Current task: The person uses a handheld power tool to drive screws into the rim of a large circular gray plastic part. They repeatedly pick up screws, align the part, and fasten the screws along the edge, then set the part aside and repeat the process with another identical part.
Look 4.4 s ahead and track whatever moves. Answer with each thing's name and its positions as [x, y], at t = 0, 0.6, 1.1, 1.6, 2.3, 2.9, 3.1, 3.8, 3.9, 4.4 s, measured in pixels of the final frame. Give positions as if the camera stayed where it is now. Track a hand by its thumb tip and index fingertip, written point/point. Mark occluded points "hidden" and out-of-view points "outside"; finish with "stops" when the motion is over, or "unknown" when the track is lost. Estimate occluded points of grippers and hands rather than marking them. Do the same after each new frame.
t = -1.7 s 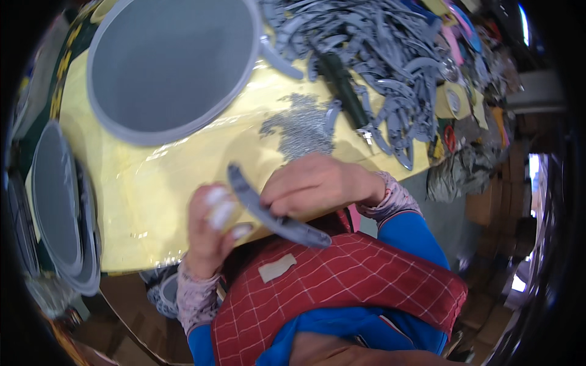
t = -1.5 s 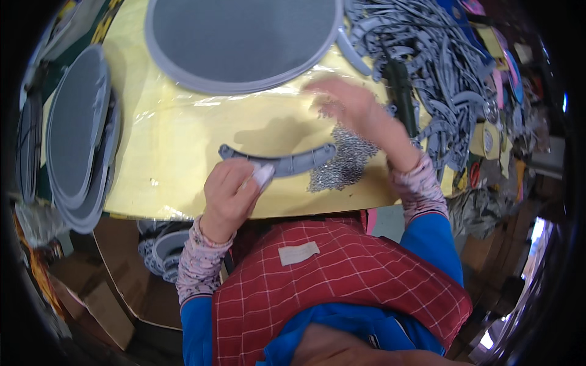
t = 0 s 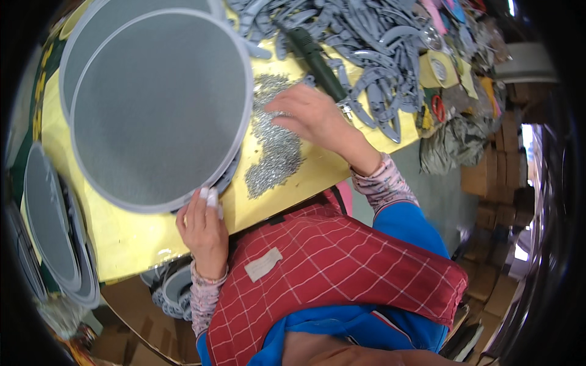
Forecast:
round gray mesh screen: [161, 110] [164, 119] [164, 119] [161, 124] [163, 122] [170, 129] [168, 131] [162, 142] stops
curved gray smooth handle half: [355, 101] [357, 103] [247, 224] [214, 186] [210, 187] [222, 187] [221, 185] [221, 181] stops
dark green electric screwdriver: [317, 64] [317, 64] [317, 64] [317, 64] [313, 59] [386, 125] [387, 132] [332, 158] [328, 161] [319, 176]
left hand: [213, 206]/[211, 192] [248, 214]/[242, 189] [256, 229]/[248, 205] [221, 195]/[220, 173] [217, 191]/[223, 171] [230, 185]/[236, 165] [237, 184]/[242, 166] [248, 181]/[247, 172] stops
right hand: [282, 119]/[279, 106] [355, 89]/[346, 75] [266, 177]/[254, 170] [248, 136]/[245, 132] [308, 81]/[328, 51] [372, 144]/[346, 78] [369, 158]/[352, 83] [365, 196]/[296, 107] [360, 199]/[291, 112] [343, 217]/[277, 126]

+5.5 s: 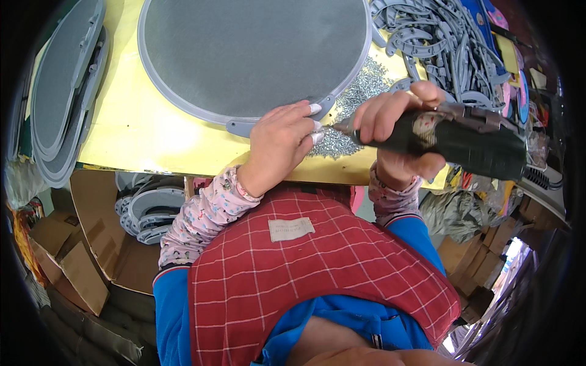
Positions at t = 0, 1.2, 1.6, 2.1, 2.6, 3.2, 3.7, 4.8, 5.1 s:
curved gray ribbed handle half: hidden hidden hidden [301, 120] [307, 118] [305, 118] [303, 121] [327, 106] [334, 105]
curved gray smooth handle half: [286, 122] [292, 118] [290, 113] [301, 108] [306, 107] [304, 107] [303, 111] [323, 98] [331, 96]
dark green electric screwdriver: [440, 137] [421, 131] [445, 164] [429, 172] [423, 149] [423, 162] [397, 187] [426, 179] [426, 178]
left hand: [308, 137]/[310, 127] [303, 133]/[317, 112] [306, 136]/[311, 124] [291, 136]/[288, 129] [291, 146]/[292, 141] [293, 148]/[294, 139] [275, 144]/[273, 139] [299, 144]/[304, 132] [286, 133]/[277, 111]
right hand: [439, 183]/[411, 72] [409, 158]/[373, 72] [434, 207]/[425, 97] [422, 220]/[406, 100] [441, 194]/[409, 75] [430, 213]/[411, 92] [378, 225]/[371, 108] [411, 220]/[395, 115] [417, 216]/[411, 112]

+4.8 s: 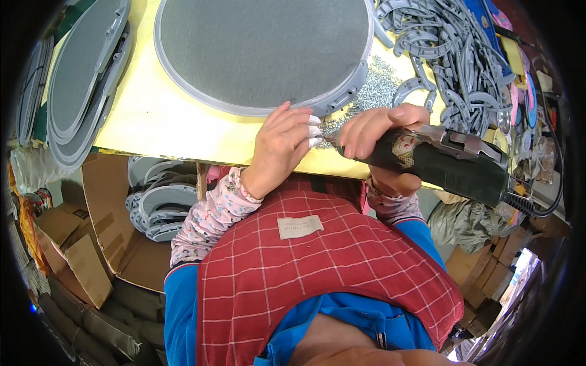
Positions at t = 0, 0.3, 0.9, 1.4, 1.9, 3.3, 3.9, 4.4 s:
round gray mesh screen: [264, 40] [263, 41] [259, 43] [270, 22] outside [77, 70] stops
round gray mesh screen: hidden hidden hidden outside outside [268, 23] [278, 24] [295, 18]
curved gray smooth handle half: [332, 98] [340, 96] [331, 101] [296, 106] [128, 34] [100, 42] stops
dark green electric screwdriver: [428, 159] [429, 158] [371, 101] [397, 45] [421, 67] [425, 80] stops
left hand: [309, 141]/[314, 129] [296, 130]/[287, 108] [291, 125]/[286, 103] [272, 114]/[270, 88] [71, 84]/[73, 61] [272, 143]/[279, 124] [270, 140]/[277, 125] [266, 138]/[277, 126]
right hand: [417, 206]/[395, 101] [423, 202]/[411, 98] [338, 134]/[328, 68] [350, 53]/[344, 30] [404, 82]/[426, 68] [347, 81]/[340, 74] [351, 105]/[339, 92] [448, 116]/[450, 114]

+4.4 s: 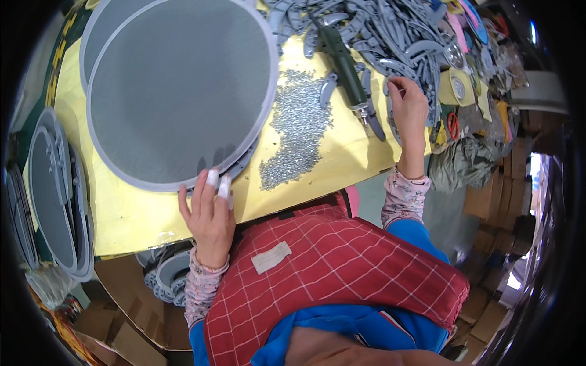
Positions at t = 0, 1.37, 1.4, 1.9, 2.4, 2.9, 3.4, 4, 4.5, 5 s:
round gray mesh screen: [182, 93] [185, 100] [187, 98] [187, 99] [186, 111] [188, 116] [168, 137] [171, 132] [171, 127] [166, 129]
dark green electric screwdriver: [345, 69] [345, 69] [345, 69] [339, 58] [405, 112] [398, 137] [351, 140] [348, 157] [303, 94] [324, 86]
curved gray smooth handle half: [392, 114] [226, 174] [227, 173] [221, 173] [229, 174] [236, 173] [240, 165] stops
left hand: [222, 195]/[225, 182] [225, 190]/[230, 166] [225, 191]/[230, 167] [224, 184]/[233, 167] [233, 177]/[243, 155] [250, 174]/[259, 158] [268, 174]/[264, 161] [260, 171]/[260, 153] [256, 169]/[260, 150] [260, 166]/[263, 148]
right hand: [387, 86]/[389, 83] [266, 128]/[265, 122] [265, 128]/[264, 123] [328, 75]/[346, 55] [416, 123]/[378, 71] [403, 168]/[371, 93] [400, 166]/[338, 88] [384, 194]/[328, 109] [299, 125]/[260, 74] [343, 109]/[278, 54]

